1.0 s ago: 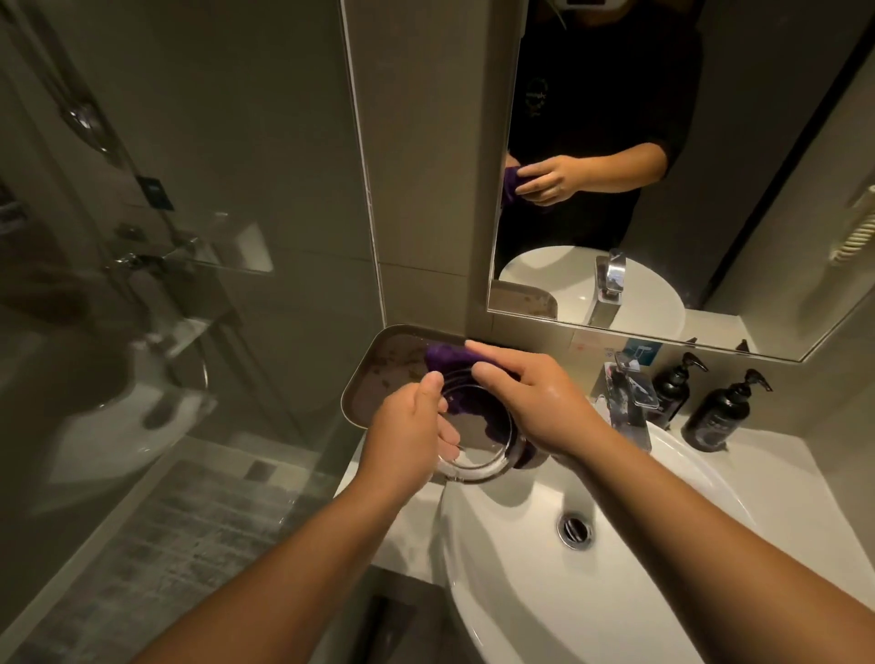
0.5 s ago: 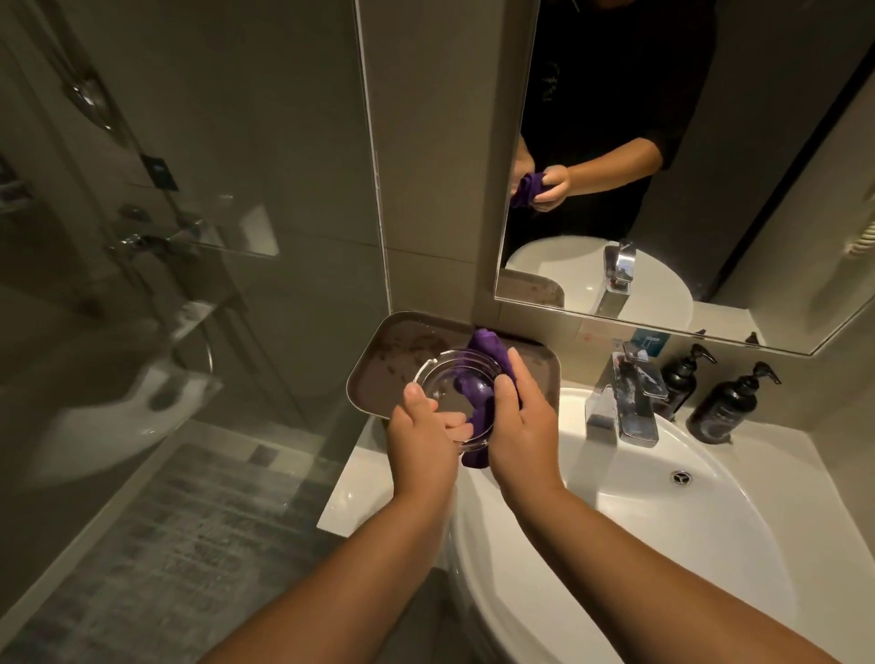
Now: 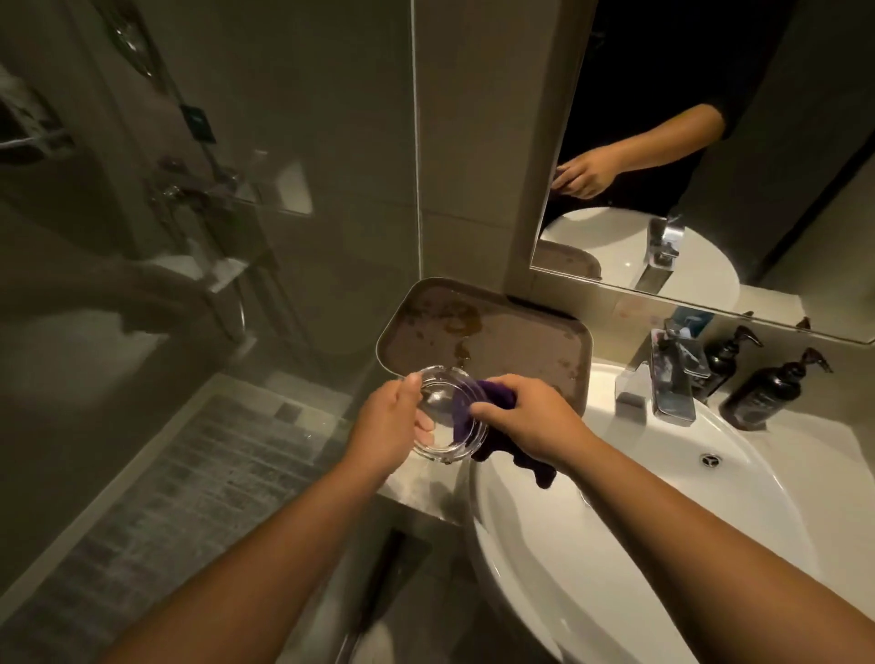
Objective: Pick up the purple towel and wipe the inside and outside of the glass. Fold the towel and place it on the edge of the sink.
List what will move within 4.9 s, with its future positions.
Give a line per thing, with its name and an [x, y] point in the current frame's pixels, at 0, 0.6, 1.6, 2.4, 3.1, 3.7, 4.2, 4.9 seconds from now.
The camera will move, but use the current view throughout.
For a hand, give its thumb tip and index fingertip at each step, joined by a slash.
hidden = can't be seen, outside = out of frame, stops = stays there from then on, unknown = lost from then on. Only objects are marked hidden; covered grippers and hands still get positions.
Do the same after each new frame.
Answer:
clear glass dish: [446, 412] [411, 452] [398, 446] stops
purple towel: [503, 429] [460, 478] [437, 478] [461, 461] [623, 622] outside outside outside
left hand: [412, 371]/[426, 399] [381, 456]/[382, 475] [370, 462]/[368, 459] [391, 410]/[394, 412] [579, 567]/[598, 552] outside outside outside/[604, 645]
right hand: [472, 404]/[472, 394] [444, 436]/[452, 448] [432, 446]/[437, 440] [450, 446]/[444, 435] [665, 617]/[667, 645] outside outside outside

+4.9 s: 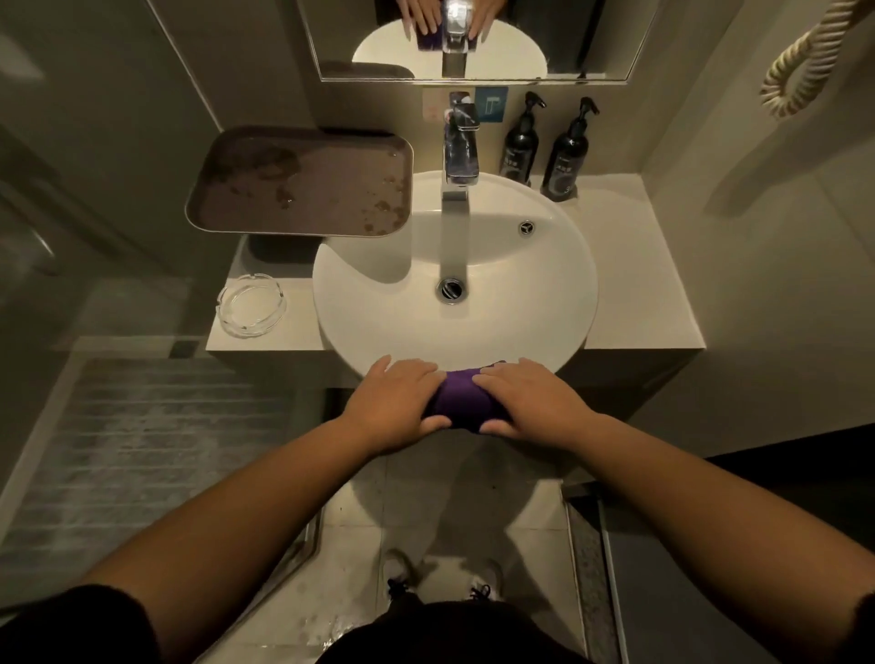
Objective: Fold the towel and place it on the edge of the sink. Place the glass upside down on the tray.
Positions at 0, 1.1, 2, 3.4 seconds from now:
clear glass dish: [252, 305] [252, 305] [246, 308] [262, 141]
purple towel: [465, 398] [434, 400] [434, 400] hidden
left hand: [451, 415]/[444, 377] [273, 358]/[234, 318] [254, 328]/[215, 288] [262, 165]/[228, 120]
right hand: [475, 424]/[473, 387] [298, 350]/[303, 300] [265, 332]/[250, 273] [266, 168]/[266, 114]

